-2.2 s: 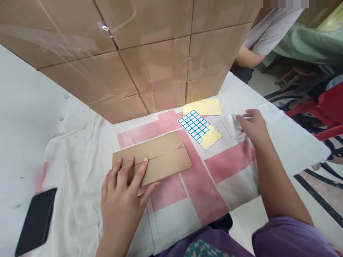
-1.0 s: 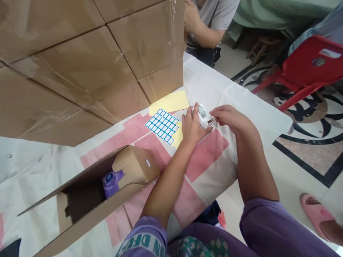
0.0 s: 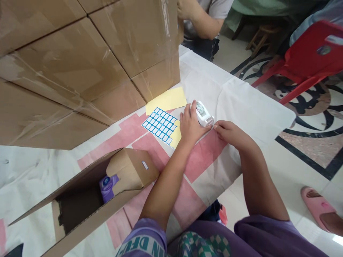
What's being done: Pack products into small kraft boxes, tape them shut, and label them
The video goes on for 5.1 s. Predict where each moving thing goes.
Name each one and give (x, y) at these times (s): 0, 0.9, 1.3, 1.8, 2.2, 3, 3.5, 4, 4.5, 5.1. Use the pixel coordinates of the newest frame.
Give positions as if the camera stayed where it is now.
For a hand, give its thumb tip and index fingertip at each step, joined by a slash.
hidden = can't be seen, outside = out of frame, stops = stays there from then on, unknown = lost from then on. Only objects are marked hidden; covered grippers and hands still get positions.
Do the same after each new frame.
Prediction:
small kraft box with purple product: (94, 201) (94, 201) (89, 199) (98, 192) (102, 188) (100, 188) (101, 187) (101, 187) (92, 194) (89, 195)
piece of clear tape: (213, 127) outside outside (30, 228) (46, 217) (73, 204) (83, 196) (81, 202) (77, 198) (77, 198)
left hand: (210, 123)/(196, 101) (141, 233)/(139, 227) outside (57, 204)/(68, 202) (68, 199)/(77, 199) (91, 190)/(91, 186) (89, 182)/(75, 168) (108, 197)/(94, 175) (107, 219)/(109, 206) (187, 159)/(173, 142)
right hand: (213, 127)/(217, 132) (148, 236)/(156, 246) (84, 201)/(57, 181) (102, 187)/(90, 177) (102, 186)/(92, 177) (102, 187)/(90, 177) (102, 187)/(91, 179) (103, 185)/(90, 177) (98, 185)/(89, 179) (164, 123)/(167, 118)

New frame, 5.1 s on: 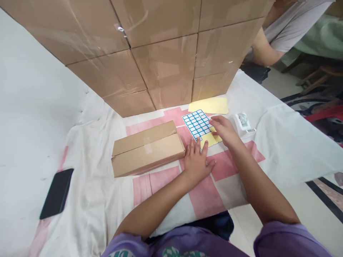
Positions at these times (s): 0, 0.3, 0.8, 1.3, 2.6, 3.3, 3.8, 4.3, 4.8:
small blue-bordered label sticker: hidden hidden hidden (206, 138) (206, 147) (193, 136) (176, 157) stops
left hand: (216, 159)/(206, 141) (214, 160)/(205, 141) (214, 153)/(201, 134) (209, 142)/(203, 131) (202, 149)/(205, 146) (180, 160)/(183, 151) (150, 164)/(152, 142) (154, 163)/(153, 141) (154, 162)/(153, 140)
right hand: (208, 121)/(209, 119) (210, 122)/(212, 122) (206, 135)/(212, 138) (204, 137)/(207, 135) (212, 125)/(212, 125) (197, 137)/(198, 144) (179, 157)/(176, 160) (175, 158)/(175, 161) (173, 158)/(178, 161)

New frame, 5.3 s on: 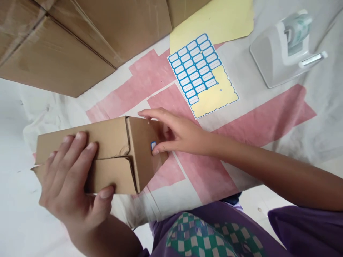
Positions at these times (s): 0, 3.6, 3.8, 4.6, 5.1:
small kraft box: hidden outside outside (2, 159) hidden
white and yellow product pouch: hidden hidden outside (79, 176) outside
right hand: (152, 151)/(140, 120) outside outside (49, 141)/(43, 161) unknown

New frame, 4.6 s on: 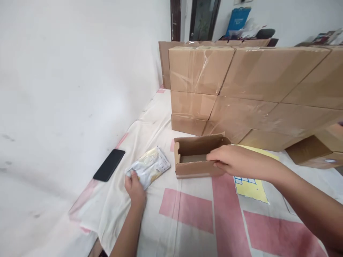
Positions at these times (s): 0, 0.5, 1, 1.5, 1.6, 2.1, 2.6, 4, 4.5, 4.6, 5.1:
small kraft box: (201, 156) (220, 184) (220, 184) (245, 192) (239, 196) (235, 211) (224, 201) (222, 206) (216, 194) (213, 192) (213, 188)
white and yellow product pouch: (149, 167) (141, 190) (256, 156) (259, 127) (261, 131) (231, 182) hidden hidden hidden hidden hidden
left hand: (134, 171)/(138, 175) (120, 195)/(126, 188) (181, 186)/(176, 164) (235, 203)/(240, 195) (213, 193)/(220, 195) (183, 180)/(183, 185) (179, 175)/(179, 163) (187, 198)/(189, 180) (183, 188)/(183, 184) (183, 182)/(180, 169) (182, 179)/(194, 174)
right hand: (220, 164)/(224, 169) (190, 209)/(171, 196) (331, 168)/(309, 163) (300, 144)/(286, 138) (309, 147)/(293, 141) (266, 176)/(249, 174) (264, 180)/(256, 166) (249, 205)/(245, 176) (243, 197)/(228, 178) (239, 192)/(241, 170) (237, 188)/(229, 183)

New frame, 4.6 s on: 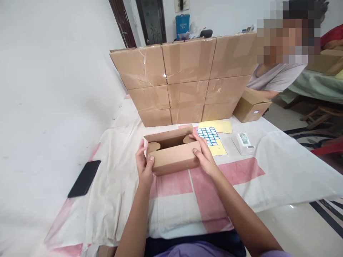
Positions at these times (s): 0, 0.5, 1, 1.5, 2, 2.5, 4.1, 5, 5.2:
small kraft box: (173, 153) (175, 153) (174, 149) (171, 146) stops
piece of clear tape: hidden hidden hidden hidden hidden (255, 157) (252, 160) (255, 158) (249, 153)
left hand: (152, 158)/(148, 149) (153, 157)/(162, 150) (175, 158)/(172, 143) (237, 165)/(241, 154) (249, 156)/(240, 132) (248, 155)/(240, 132) (249, 155)/(240, 133) (252, 153)/(252, 135) (243, 146)/(247, 137)
right hand: (194, 149)/(192, 133) (195, 147)/(188, 145) (252, 134)/(249, 133) (243, 144)/(251, 145) (244, 141)/(254, 140) (257, 156)/(267, 157) (247, 160)/(256, 161) (250, 160)/(256, 163) (246, 151)/(252, 157)

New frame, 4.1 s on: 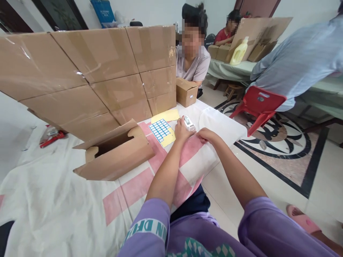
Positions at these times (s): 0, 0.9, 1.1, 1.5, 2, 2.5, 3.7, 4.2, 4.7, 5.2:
small kraft box: (116, 153) (116, 153) (116, 153) (116, 153) (116, 153) (123, 149) stops
piece of clear tape: (196, 133) (195, 132) (187, 129) (124, 158) (102, 172) (93, 166) (116, 142) (116, 142) (118, 142) (119, 141)
left hand: (194, 131)/(184, 115) (194, 129)/(191, 114) (184, 126)/(185, 117) (121, 157)/(122, 152) (89, 165)/(102, 165) (79, 158)/(91, 163) (115, 142)/(117, 139) (117, 143)/(118, 140) stops
right hand: (193, 135)/(198, 134) (193, 134)/(197, 135) (185, 129)/(189, 132) (129, 159)/(136, 163) (125, 149)/(124, 140) (124, 137)/(119, 127) (126, 139)/(119, 135) stops

